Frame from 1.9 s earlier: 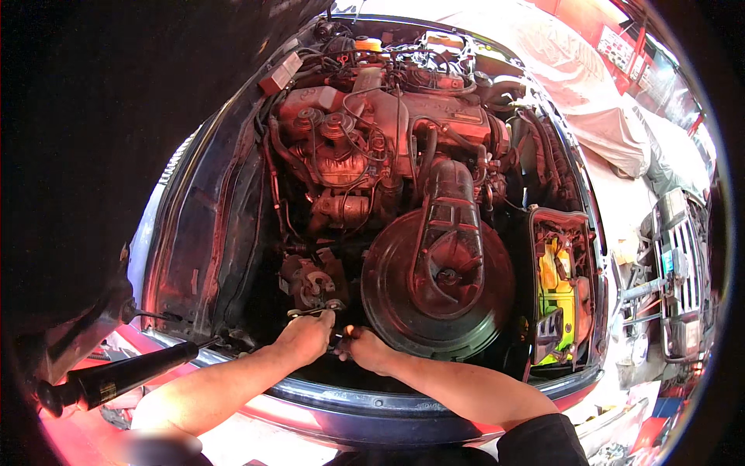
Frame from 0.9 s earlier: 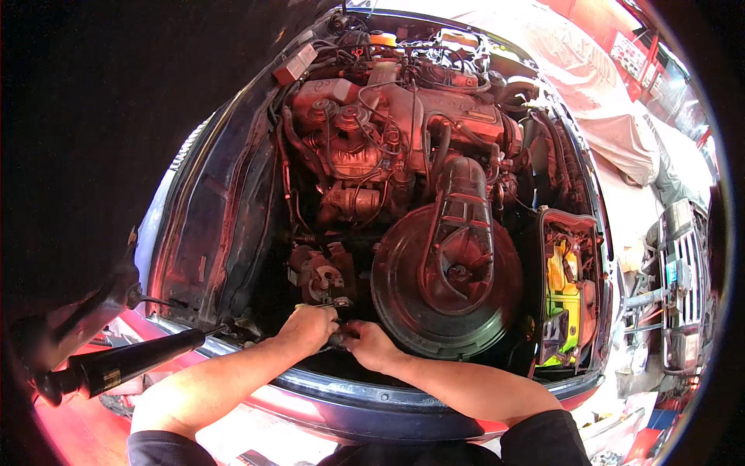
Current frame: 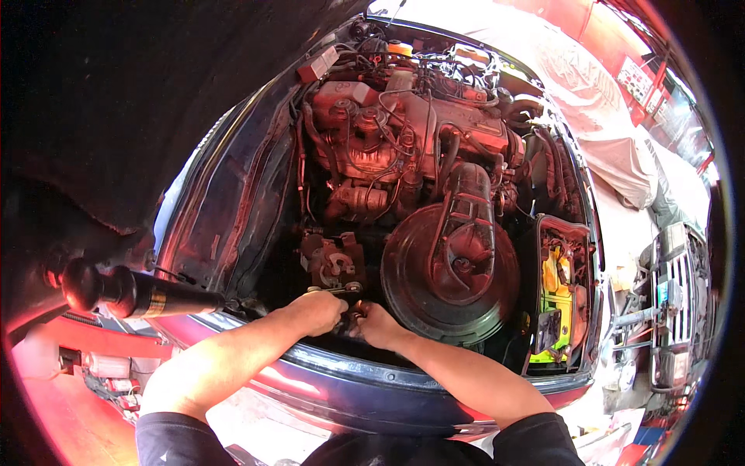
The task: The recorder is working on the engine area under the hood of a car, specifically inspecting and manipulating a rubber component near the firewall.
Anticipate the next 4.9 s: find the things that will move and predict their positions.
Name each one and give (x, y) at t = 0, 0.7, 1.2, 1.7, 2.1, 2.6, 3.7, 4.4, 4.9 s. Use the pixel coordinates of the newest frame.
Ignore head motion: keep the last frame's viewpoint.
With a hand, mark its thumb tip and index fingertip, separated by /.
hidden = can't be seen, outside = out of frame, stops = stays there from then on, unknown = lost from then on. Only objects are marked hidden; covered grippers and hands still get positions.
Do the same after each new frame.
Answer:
right hand: (352, 317)/(348, 321) (354, 325)/(349, 324) (355, 318)/(352, 320) (351, 323)/(348, 326) (355, 323)/(349, 324) (350, 328)/(349, 333) (357, 320)/(353, 321) (351, 329)/(350, 336) (350, 332)/(344, 334)

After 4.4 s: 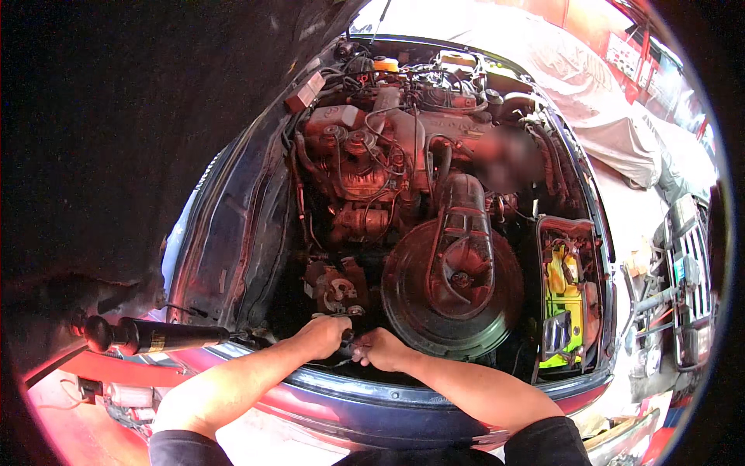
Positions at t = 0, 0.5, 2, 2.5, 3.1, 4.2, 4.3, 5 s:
left hand: (339, 332)/(348, 327) (341, 334)/(346, 329) (335, 334)/(344, 332) (333, 347)/(331, 342) (330, 352)/(332, 343) (345, 334)/(345, 341) (343, 340)/(343, 344) (341, 344)/(347, 333)
right hand: (358, 351)/(357, 357) (357, 354)/(352, 356) (361, 350)/(355, 352) (359, 354)/(353, 355) (361, 347)/(351, 340) (353, 351)/(357, 353) (353, 351)/(355, 352) (359, 338)/(355, 340)

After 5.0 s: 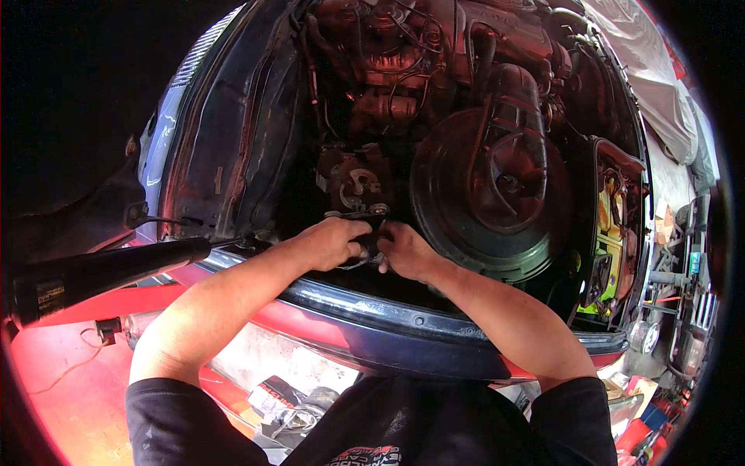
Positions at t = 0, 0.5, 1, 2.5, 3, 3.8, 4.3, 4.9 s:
small black rubber component: (369, 245) (358, 255) (364, 251) (362, 255) (365, 247) (368, 250) (368, 245) (365, 252)
left hand: (357, 249)/(365, 236) (348, 251)/(347, 246) (343, 254)/(350, 240) (337, 262)/(342, 257) (359, 259)/(367, 231) (360, 242)/(353, 245) (355, 245)/(362, 235) (353, 264)/(354, 246)
right hand: (379, 242)/(375, 244) (371, 258)/(369, 261) (374, 250)/(372, 250) (372, 250)/(372, 249) (376, 241)/(373, 249) (373, 253)/(376, 258) (375, 253)/(376, 258) (375, 250)/(373, 251)

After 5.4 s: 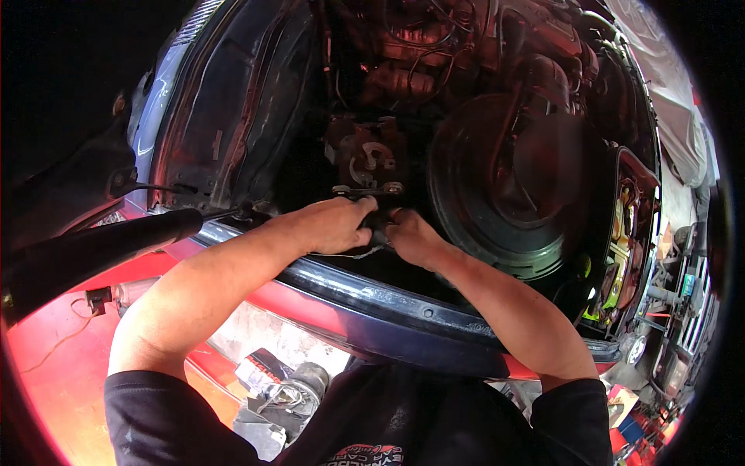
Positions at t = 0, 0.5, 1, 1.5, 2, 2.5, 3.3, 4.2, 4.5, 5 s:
small black rubber component: (377, 226) (371, 231) (371, 228) (364, 239) (369, 225) (367, 229) (371, 242) (363, 227) (367, 224) (371, 233)
left hand: (365, 237)/(365, 214) (362, 219)/(358, 217) (366, 236)/(363, 213) (352, 231)/(363, 223) (351, 223)/(355, 214) (354, 223)/(361, 206) (358, 256)/(362, 231) (356, 239)/(363, 217) (359, 231)/(368, 211) (350, 236)/(359, 223)
right hand: (386, 227)/(384, 230) (378, 242)/(371, 241) (384, 237)/(377, 236) (381, 234)/(378, 242) (381, 228)/(373, 234) (384, 234)/(373, 239) (383, 232)/(376, 234) (374, 239)/(371, 241) (374, 238)/(370, 242) (381, 225)/(377, 231)

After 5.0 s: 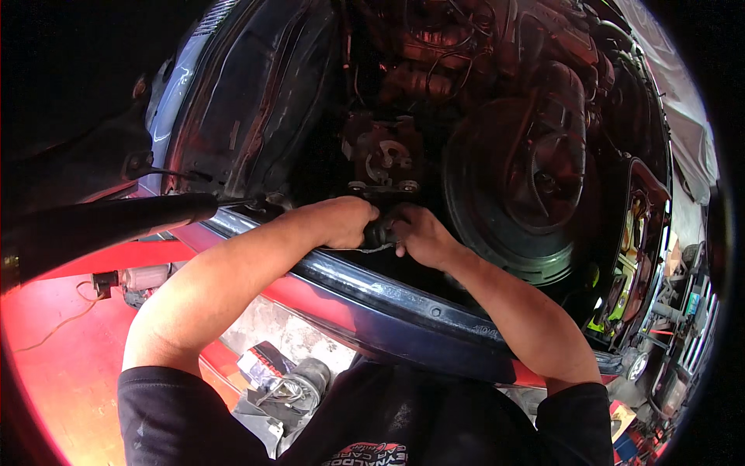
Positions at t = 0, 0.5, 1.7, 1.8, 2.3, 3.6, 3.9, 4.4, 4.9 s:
left hand: (359, 233)/(368, 220) (371, 219)/(371, 209) (360, 213)/(370, 205) (359, 216)/(368, 205) (357, 227)/(360, 208) (344, 232)/(352, 217) (354, 235)/(361, 233) (347, 228)/(358, 230) (343, 230)/(355, 226)
right hand: (390, 223)/(385, 229) (391, 223)/(385, 228) (392, 230)/(381, 225) (385, 227)/(374, 216) (373, 235)/(371, 231) (380, 231)/(377, 230) (376, 223)/(377, 226) (386, 224)/(383, 217) (397, 238)/(370, 222)

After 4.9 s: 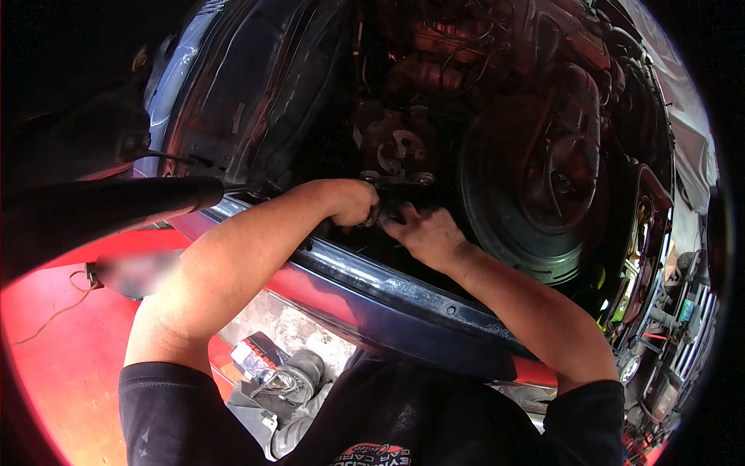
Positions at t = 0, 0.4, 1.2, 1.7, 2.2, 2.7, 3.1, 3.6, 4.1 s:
right hand: (408, 232)/(382, 214) (403, 238)/(384, 226) (393, 226)/(389, 228) (394, 222)/(387, 225) (391, 232)/(385, 217) (382, 224)/(384, 225) (394, 212)/(388, 224) (386, 225)/(385, 216) (393, 217)/(391, 221)

